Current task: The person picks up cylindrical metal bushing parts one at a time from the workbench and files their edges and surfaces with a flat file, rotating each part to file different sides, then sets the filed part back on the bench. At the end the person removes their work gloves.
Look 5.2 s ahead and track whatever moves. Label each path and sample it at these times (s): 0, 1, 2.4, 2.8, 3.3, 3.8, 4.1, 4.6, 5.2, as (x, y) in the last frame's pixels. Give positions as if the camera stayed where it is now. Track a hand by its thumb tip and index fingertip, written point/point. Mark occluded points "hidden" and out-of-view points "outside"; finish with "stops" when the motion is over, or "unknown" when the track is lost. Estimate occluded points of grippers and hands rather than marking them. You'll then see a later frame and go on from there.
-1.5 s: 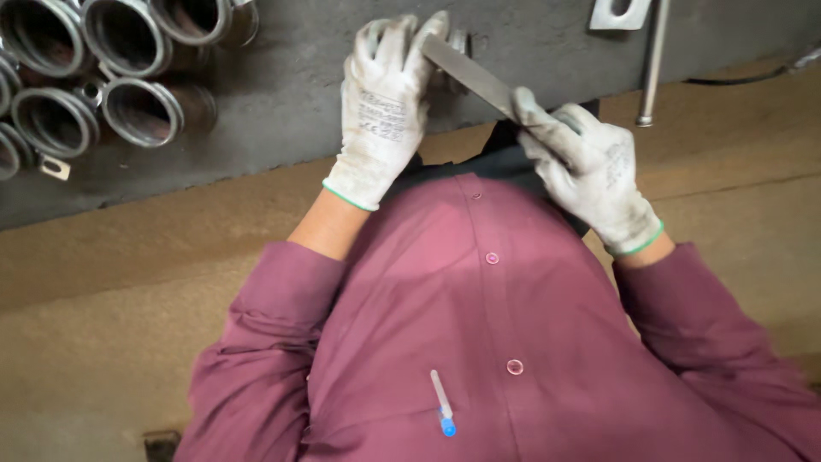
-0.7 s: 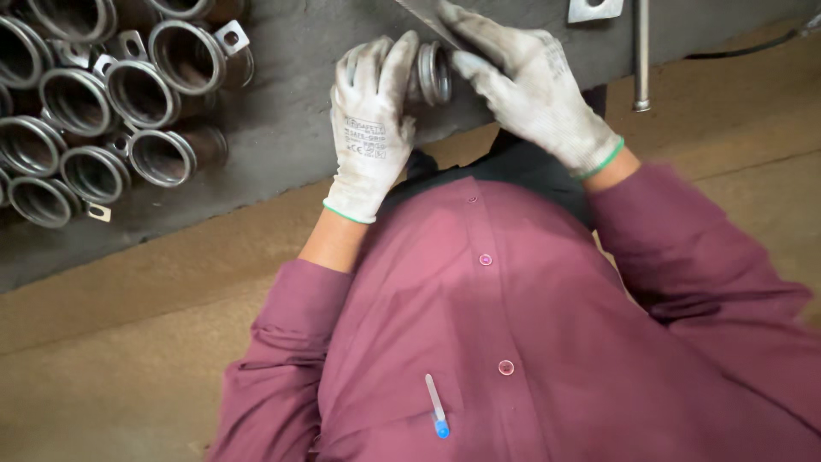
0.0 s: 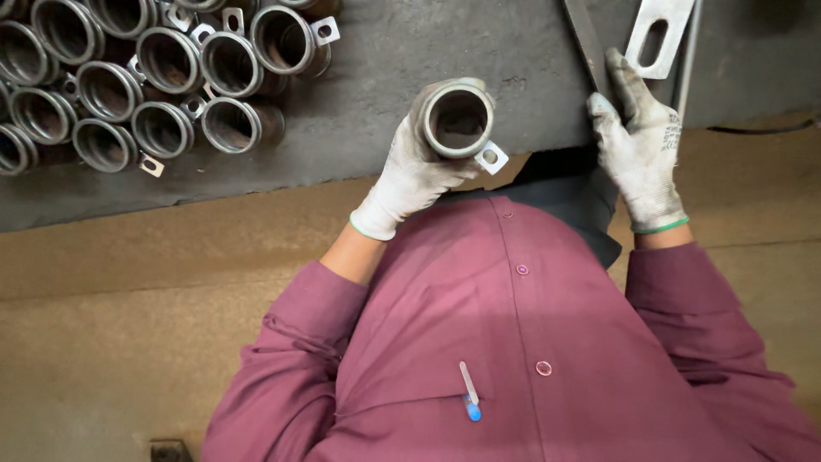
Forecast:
flat metal file: (590, 54) (621, 79) (593, 51) (563, 131) (523, 152) (501, 163) (559, 151) (477, 155) (514, 166)
metal bushing with tab: (457, 122) (464, 130) (467, 118) (459, 105) (475, 113) (500, 138) (451, 130) (463, 129) (485, 127)
left hand: (481, 175)/(470, 92) (475, 151)/(489, 74) (422, 91)/(472, 54) (427, 90)/(450, 48) (438, 84)/(473, 53) (433, 90)/(465, 59) (408, 88)/(447, 55) (419, 110)/(450, 67) (478, 107)/(493, 72)
right hand: (599, 100)/(618, 57) (628, 123)/(647, 72) (603, 105)/(623, 56) (587, 179)/(586, 136) (570, 187)/(540, 142) (558, 214)/(527, 171) (600, 203)/(583, 165) (543, 202)/(506, 138) (562, 209)/(535, 159)

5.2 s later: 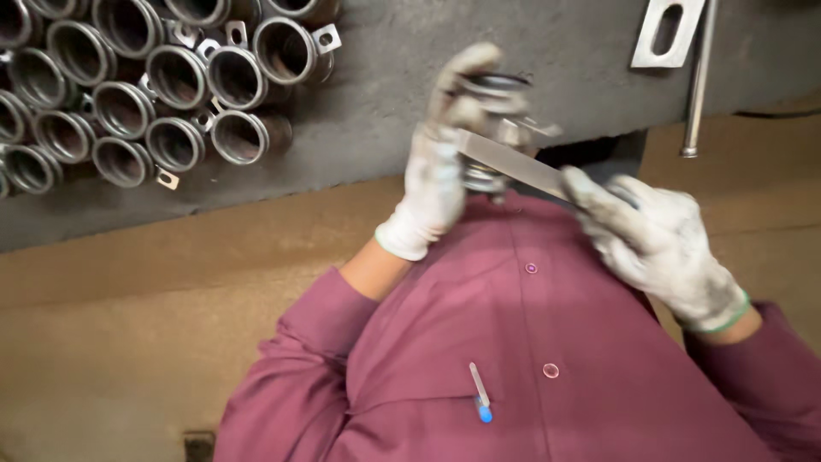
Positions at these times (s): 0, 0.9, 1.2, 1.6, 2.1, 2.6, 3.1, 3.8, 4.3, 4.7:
flat metal file: (523, 168) (517, 170) (578, 141) (525, 146) (586, 112) (625, 52) (594, 12) (594, 1) (593, 26) (602, 28)
metal bushing with tab: (493, 131) (464, 134) (448, 114) (472, 147) (462, 140) (451, 141) (461, 67) outside outside outside
left hand: (485, 114)/(500, 75) (432, 112)/(468, 63) (394, 111)/(421, 48) (433, 102)/(500, 76) (431, 93)/(506, 84) (416, 99)/(500, 85) (463, 118)/(442, 89) outside unknown
right hand: (573, 210)/(545, 161) (601, 211)/(567, 165) (623, 203)/(616, 172) (599, 174)/(566, 144) (663, 151)/(641, 107) (642, 100)/(651, 64) (617, 74)/(636, 35) (608, 53)/(627, 17) (615, 83)/(622, 46) (622, 82)/(636, 40)

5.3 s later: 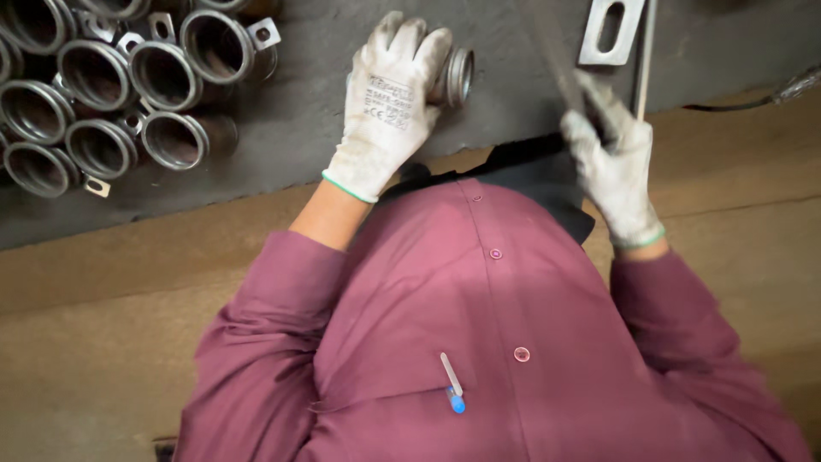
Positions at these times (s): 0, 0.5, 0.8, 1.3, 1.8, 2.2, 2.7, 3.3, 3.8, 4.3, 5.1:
flat metal file: (559, 62) (461, 50) (447, 50) (458, 44) (465, 40) (454, 51) (557, 113) (454, 145) (534, 137) (476, 130) (526, 183)
metal bushing with tab: (446, 77) (449, 79) (443, 83) (440, 88) (439, 89) (439, 83) (419, 91) (437, 119) (410, 121) (417, 124) (429, 138)
left hand: (433, 107)/(444, 33) (431, 107)/(435, 41) (430, 107)/(434, 42) (419, 109)/(434, 44) (418, 112)/(432, 49) (421, 104)/(424, 38) (394, 54)/(432, 31) (403, 64)/(464, 61) (369, 63)/(465, 66) (377, 68)/(471, 62) (368, 105)/(451, 62)
right hand: (575, 120)/(576, 76) (496, 112)/(494, 66) (497, 117)/(496, 74) (487, 98)/(486, 53) (487, 89)/(489, 42) (491, 114)/(489, 61) (553, 169)/(561, 139) (518, 196)/(506, 152) (572, 179)/(581, 150) (535, 202)/(534, 153) (577, 228)/(579, 184)

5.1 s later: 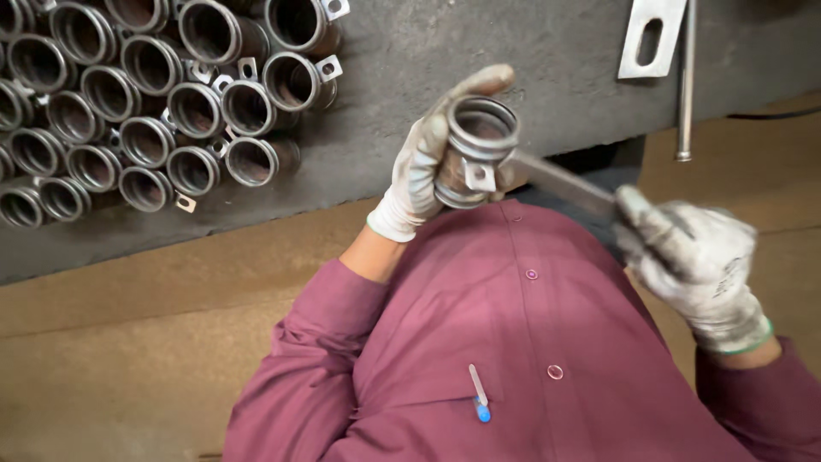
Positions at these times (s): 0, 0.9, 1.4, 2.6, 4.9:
flat metal file: (571, 189) (586, 108) outside outside hidden
metal bushing with tab: (475, 150) (437, 93) (422, 133) (309, 141) (309, 141)
left hand: (424, 119)/(495, 80) (396, 108)/(470, 116) (401, 130)/(443, 126) (409, 175)/(411, 145) outside
right hand: (626, 233)/(625, 188) (608, 168)/(619, 125) (571, 78)/(580, 36) (552, 89)/(538, 47) (402, 86)/(449, 73)

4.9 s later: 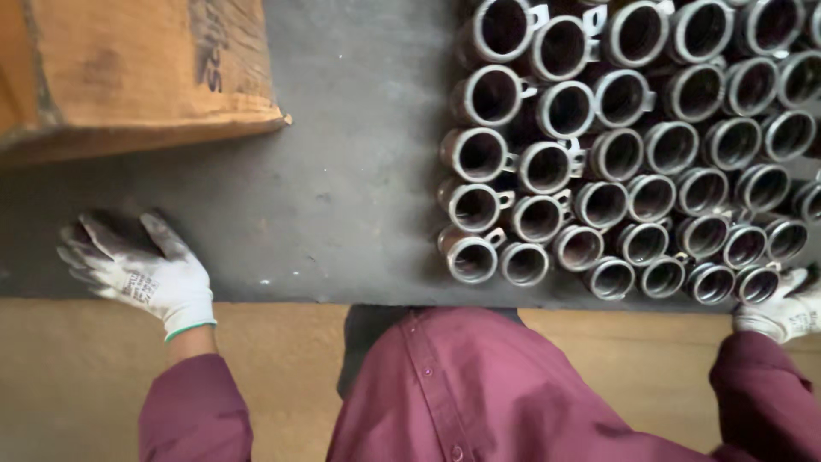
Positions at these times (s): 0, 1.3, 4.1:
left hand: (149, 220)/(75, 212) (141, 227)/(72, 226) (105, 196)/(49, 195)
right hand: (814, 262)/outside (789, 286)/(796, 286) unknown

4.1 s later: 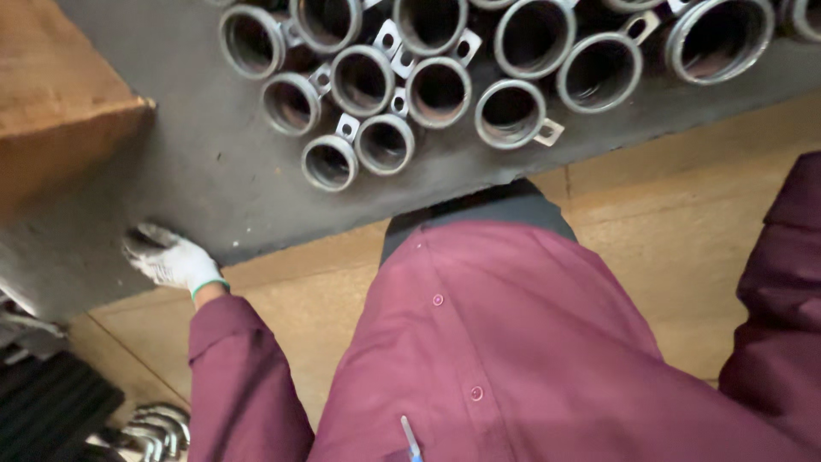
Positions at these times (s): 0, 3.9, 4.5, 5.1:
left hand: (133, 217)/(113, 228) (134, 227)/(116, 245) (231, 234)/(205, 246) (372, 209)/(327, 216)

